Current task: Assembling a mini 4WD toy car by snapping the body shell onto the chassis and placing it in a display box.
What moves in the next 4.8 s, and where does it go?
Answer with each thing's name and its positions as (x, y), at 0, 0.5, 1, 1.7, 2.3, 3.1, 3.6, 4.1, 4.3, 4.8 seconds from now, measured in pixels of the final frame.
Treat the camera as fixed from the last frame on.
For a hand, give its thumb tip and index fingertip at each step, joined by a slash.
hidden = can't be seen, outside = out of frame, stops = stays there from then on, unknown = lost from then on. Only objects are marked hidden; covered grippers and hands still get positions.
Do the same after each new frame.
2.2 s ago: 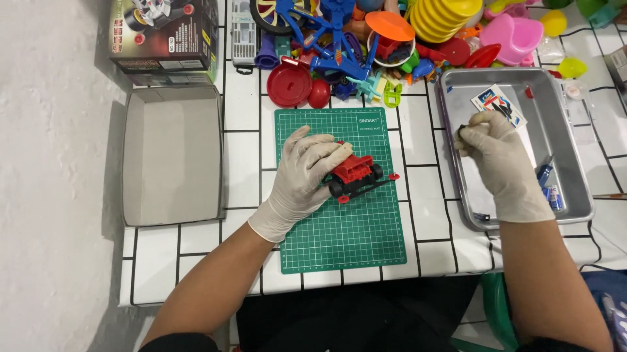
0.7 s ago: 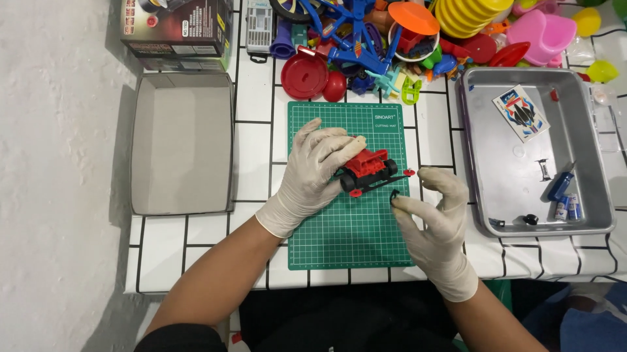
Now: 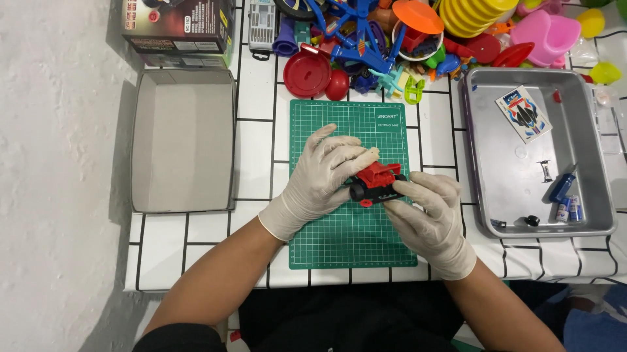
red mini 4WD toy car: (375, 179) (377, 182) (378, 182) (376, 182) (376, 185) (376, 184) (378, 183) (376, 183) (359, 188) (342, 179)
left hand: (375, 195)/(378, 149) (378, 198)/(381, 153) (380, 196)/(384, 155) (380, 196)/(384, 156) (380, 196)/(384, 157) (379, 192)/(384, 157) (376, 194)/(381, 156) (376, 195)/(384, 163) (358, 196)/(360, 177) (357, 199)/(338, 160)
right hand: (384, 207)/(386, 206) (384, 200)/(396, 207) (388, 188)/(397, 190) (387, 194)/(386, 184) (385, 200)/(385, 190) (387, 197)/(377, 192) (387, 215)/(416, 196) (392, 226)/(408, 205) (430, 225)/(445, 202) (396, 203)/(393, 195)

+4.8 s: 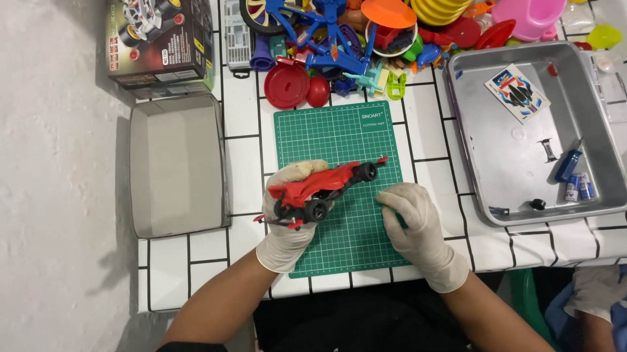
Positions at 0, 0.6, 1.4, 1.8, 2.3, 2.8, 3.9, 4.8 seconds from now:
red mini 4WD toy car: (321, 187) (356, 193) (382, 189) (374, 185) (366, 186) (344, 196) (171, 154) (182, 158)
left hand: (337, 205)/(316, 169) (358, 199)/(361, 194) (334, 175)/(352, 176) (378, 202)/(374, 183) (370, 201)/(364, 187) (352, 206)/(340, 190) (171, 159)/(171, 155) (166, 162)/(173, 163)
right hand: (385, 203)/(380, 195) (405, 192)/(381, 187) (392, 196)/(381, 183) (380, 193)/(376, 179) (375, 206)/(383, 176) (358, 219)/(361, 187) (197, 164)/(186, 156) (208, 165)/(202, 162)

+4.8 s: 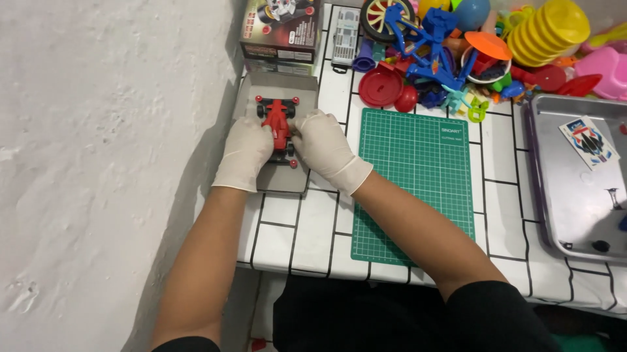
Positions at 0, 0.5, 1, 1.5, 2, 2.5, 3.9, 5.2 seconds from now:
colorful sticker sheet: (589, 142) (589, 142) (589, 142) (584, 137) (593, 136) (595, 142) (487, 154) (288, 125)
left hand: (266, 126)/(265, 131) (332, 130)/(321, 93) (419, 189)/(415, 154) (417, 180)/(416, 152) (421, 179)/(420, 155) (416, 178)/(411, 157) (473, 156)/(468, 158) (274, 125)/(269, 117)
right hand: (297, 139)/(293, 135) (547, 120)/(569, 98) (566, 138)/(607, 128) (565, 143)/(606, 129) (567, 145)/(615, 132) (615, 143)/(615, 137) (490, 178)/(487, 177) (302, 143)/(305, 125)

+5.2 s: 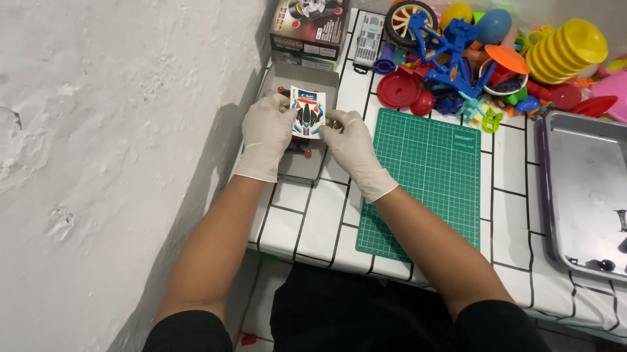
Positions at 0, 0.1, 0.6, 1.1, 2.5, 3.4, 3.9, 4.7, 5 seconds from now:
red mini 4WD toy car: (298, 140) (298, 140) (298, 140) (298, 140) (423, 178) (457, 162) (475, 120) (514, 89) (563, 119)
colorful sticker sheet: (308, 113) (304, 113) (299, 112) (299, 112) (435, 167) (469, 150) (489, 108) (543, 70) (594, 101)
gray open cardboard box: (298, 123) (298, 123) (298, 123) (295, 122) (431, 179) (468, 159) (484, 116) (528, 80) (583, 110)
left hand: (294, 112)/(290, 104) (295, 111)/(289, 103) (266, 109)/(254, 97) (254, 129)/(251, 128) (384, 165)/(375, 170) (409, 150)/(410, 154) (434, 110)/(431, 108) (457, 82)/(456, 78) (497, 115)/(495, 113)
right hand: (320, 131)/(323, 115) (316, 133)/(321, 117) (331, 135)/(343, 113) (326, 143)/(330, 133) (467, 203)/(464, 186) (519, 181)/(503, 165) (527, 141)/(516, 131) (597, 102)/(567, 104) outside/(626, 131)

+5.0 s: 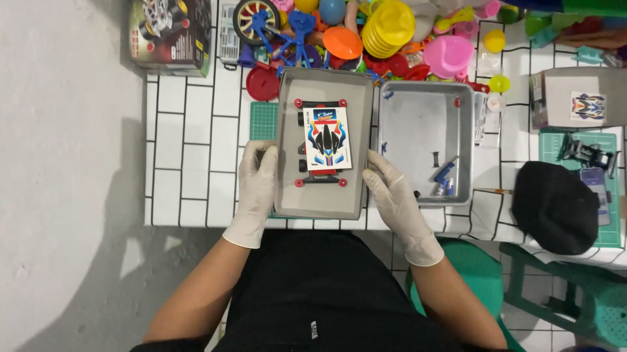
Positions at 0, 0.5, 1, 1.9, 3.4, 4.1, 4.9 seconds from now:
red mini 4WD toy car: (321, 145) (369, 209) (417, 239) outside outside outside outside
colorful sticker sheet: (327, 138) (378, 202) (430, 235) outside outside outside outside
gray open cardboard box: (323, 144) (368, 202) (416, 231) outside outside outside outside
left hand: (278, 150)/(277, 148) (330, 222)/(326, 216) (381, 252)/(376, 216) outside outside outside outside
right hand: (358, 168)/(361, 147) (423, 235)/(422, 207) (468, 273)/(466, 241) outside outside outside outside

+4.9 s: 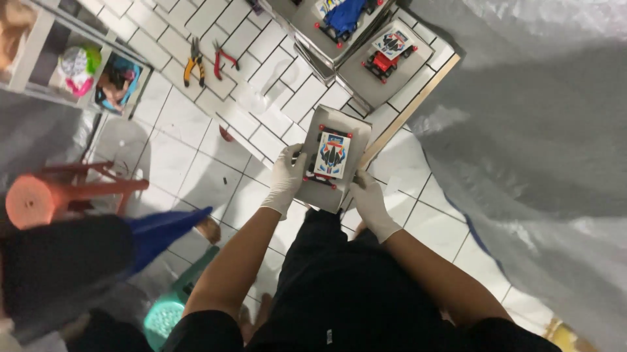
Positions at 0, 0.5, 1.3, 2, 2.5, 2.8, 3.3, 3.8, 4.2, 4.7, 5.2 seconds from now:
red mini 4WD toy car: (327, 157) (324, 135) (324, 132) (324, 132) (324, 132) (324, 132) (324, 132) hidden hidden hidden hidden
colorful sticker sheet: (332, 154) (326, 133) (329, 129) (329, 129) (329, 129) (329, 129) (329, 129) hidden hidden hidden hidden
gray open cardboard box: (331, 158) (325, 136) (325, 131) (325, 131) (325, 131) (325, 131) (325, 131) hidden hidden hidden hidden
left hand: (304, 154)/(300, 144) (307, 116)/(303, 117) (296, 109)/(294, 107) (262, 190)/(265, 188) (325, 284)/(326, 283) (358, 330)/(360, 325) outside outside outside outside outside
right hand: (346, 182)/(349, 168) (329, 160)/(337, 151) (337, 153)/(344, 158) (353, 169)/(353, 174) (358, 212)/(368, 215) (361, 261)/(371, 257) outside/(418, 351) outside outside outside outside

